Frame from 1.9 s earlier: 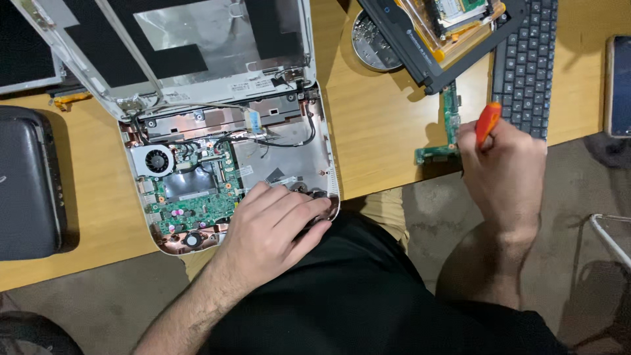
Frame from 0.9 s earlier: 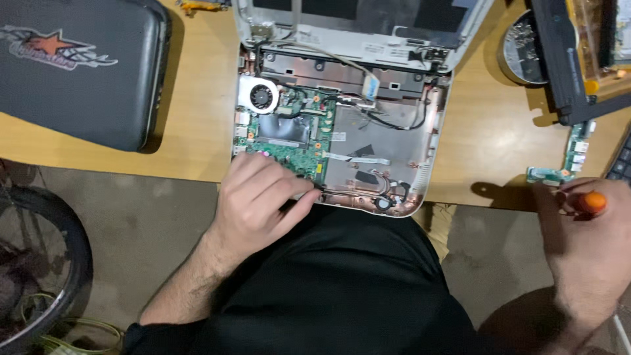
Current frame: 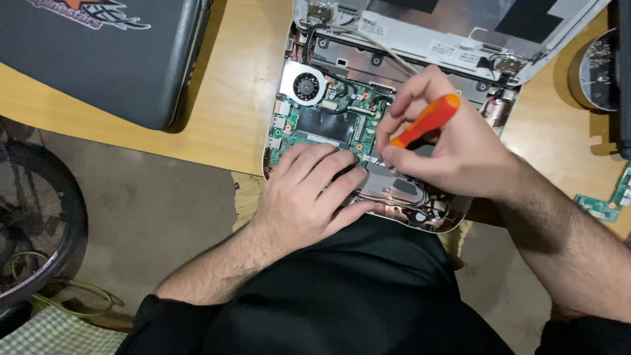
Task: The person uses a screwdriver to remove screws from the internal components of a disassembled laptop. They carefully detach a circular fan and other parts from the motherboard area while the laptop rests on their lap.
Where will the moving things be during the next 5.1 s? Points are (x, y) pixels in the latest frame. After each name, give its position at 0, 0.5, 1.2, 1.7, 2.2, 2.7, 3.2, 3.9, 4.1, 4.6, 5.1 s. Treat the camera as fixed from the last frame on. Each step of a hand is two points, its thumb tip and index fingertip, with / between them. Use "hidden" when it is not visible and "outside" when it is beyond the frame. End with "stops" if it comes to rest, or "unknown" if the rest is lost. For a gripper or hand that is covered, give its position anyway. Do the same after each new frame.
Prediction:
orange-handled screwdriver: (419, 126) (414, 125) (410, 123) (413, 123) (409, 130) stops
left hand: (377, 201)/(361, 173) (384, 218)/(364, 170) stops
right hand: (384, 154)/(398, 113) (375, 154)/(391, 134) (369, 150)/(394, 132) (369, 151)/(394, 134) (367, 159)/(395, 143) stops

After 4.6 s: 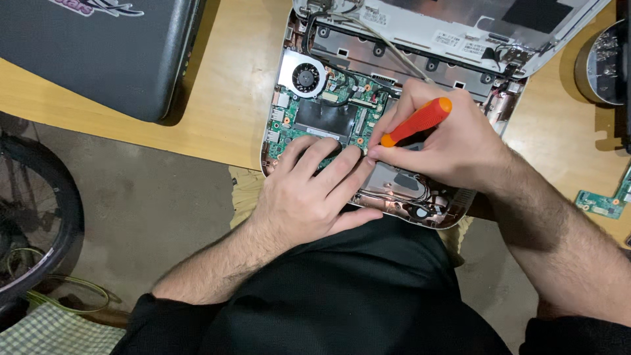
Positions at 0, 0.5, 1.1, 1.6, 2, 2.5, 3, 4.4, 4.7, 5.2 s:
right hand: (368, 155)/(397, 138) (368, 154)/(397, 140) (370, 144)/(408, 127) (371, 143)/(406, 126) (372, 144)/(403, 127) (371, 151)/(403, 137) (371, 151)/(400, 136) (373, 149)/(402, 134) (374, 146)/(404, 129) (374, 145)/(403, 129)

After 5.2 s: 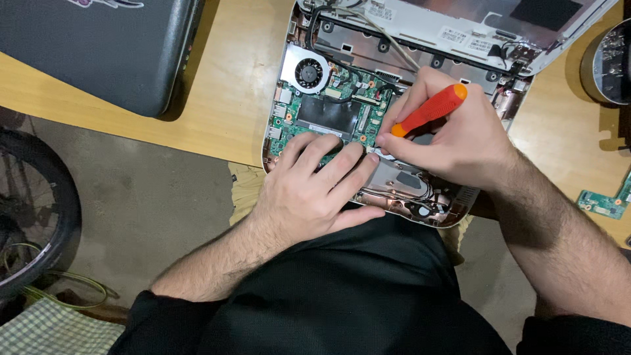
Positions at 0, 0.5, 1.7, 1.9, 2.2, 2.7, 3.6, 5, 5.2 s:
orange-handled screwdriver: (423, 114) (424, 116) (443, 104) (442, 136) (400, 176) (401, 177) (407, 176) (417, 195) (414, 193)
thin white ribbon cable: (387, 157) (387, 157) (387, 157) (387, 157) (389, 154) (385, 153) (387, 155) (419, 169) (420, 168)
right hand: (377, 143)/(406, 126) (378, 143)/(408, 126) (394, 129)/(413, 115) (394, 152)/(397, 148) (368, 169)/(383, 151) (374, 152)/(379, 150) (379, 149)/(386, 154) (428, 183)/(420, 172) (420, 186)/(418, 166)

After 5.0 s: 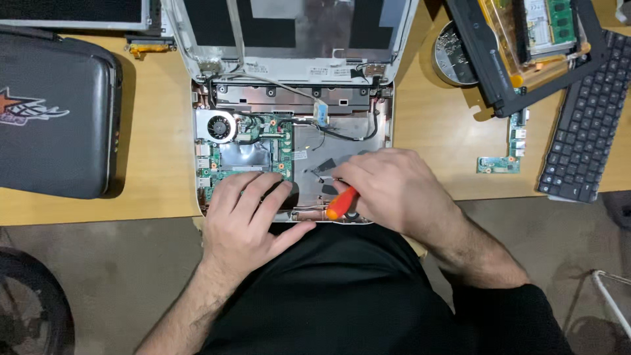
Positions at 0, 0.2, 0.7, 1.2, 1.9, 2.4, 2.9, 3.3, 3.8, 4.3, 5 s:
orange-handled screwdriver: (344, 201) (343, 200) (346, 205) (349, 199) (470, 158) (417, 203) (408, 201) (410, 205) (410, 201) (405, 201) (402, 200)
thin white ribbon cable: (335, 178) (338, 177) (339, 179) (389, 148) (459, 105) (453, 109) stops
left hand: (317, 221)/(287, 188) (318, 219)/(287, 186) (316, 219)/(288, 186) (318, 219)/(288, 186) (317, 220)/(286, 188) (226, 211)/(202, 196) (187, 184)/(175, 167) (188, 170)/(183, 175) (191, 140)/(188, 142) (193, 141)/(194, 135) (195, 138)/(197, 133)
right hand: (351, 188)/(340, 181) (346, 193)/(339, 176) (347, 186)/(354, 181) (350, 183)/(353, 179) (456, 126)/(459, 123) (382, 176)/(388, 163) (374, 173)/(383, 164) (381, 158)/(393, 161) (380, 162)/(391, 161) (377, 158)/(389, 158) (375, 158)/(387, 158)

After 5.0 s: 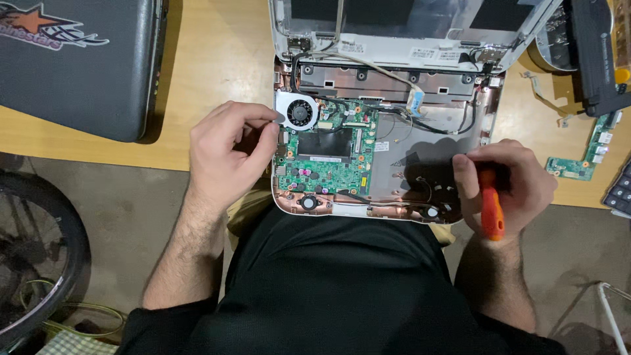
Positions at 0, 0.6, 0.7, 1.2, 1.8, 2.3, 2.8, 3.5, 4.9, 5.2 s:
orange-handled screwdriver: (490, 204) (487, 204) (487, 204) (467, 185) (435, 146) (433, 147) (433, 146) (434, 150) (405, 178) (399, 184)
left hand: (271, 123)/(275, 119) (279, 126)/(277, 123) (280, 126)/(277, 122) (270, 125)/(277, 119) (269, 126)/(277, 121) (269, 125)/(278, 121) (269, 125)/(278, 122) (269, 125)/(277, 122) (339, 193)/(337, 187) (338, 192)/(338, 188)
right hand: (463, 155)/(476, 156) (457, 155)/(471, 155) (457, 154)/(471, 156) (429, 176)/(442, 171) (398, 143)/(415, 137) (396, 145)/(414, 140) (396, 145)/(415, 140) (394, 148)/(410, 145) (381, 192)/(391, 189) (378, 199)/(379, 196)

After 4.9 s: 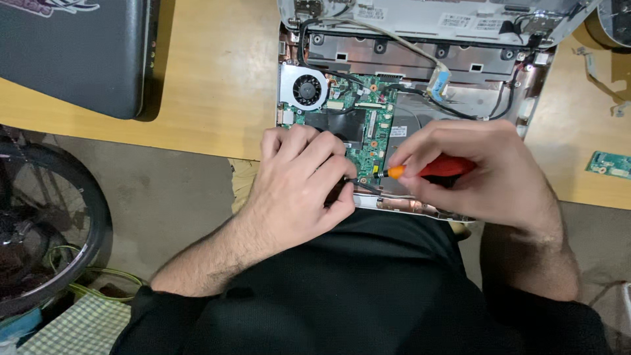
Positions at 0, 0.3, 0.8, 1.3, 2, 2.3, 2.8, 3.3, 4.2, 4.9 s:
orange-handled screwdriver: (424, 169) (416, 175) (402, 188) hidden hidden hidden hidden hidden (394, 249) (397, 213)
pair of small round speakers joined by wires: (377, 192) (377, 192) (377, 192) (373, 190) (376, 190) (375, 190) (372, 188) (368, 185) (376, 219) (345, 189)
left hand: (348, 181)/(346, 175) (347, 180)/(347, 175) (347, 181)/(347, 174) (348, 178)/(348, 178) (350, 183)/(349, 176) (351, 178)/(349, 175) (350, 174)/(351, 173) (344, 175)/(346, 175) (349, 203)/(353, 171) (317, 169)/(330, 178)
right hand: (395, 183)/(406, 180) (391, 191)/(393, 188) (386, 192)/(386, 180) (381, 187)/(385, 181) (383, 184)/(395, 183) (381, 187)/(392, 182) (384, 186)/(400, 186) (382, 188)/(387, 175) (412, 230)/(407, 223) (371, 206)/(370, 189)

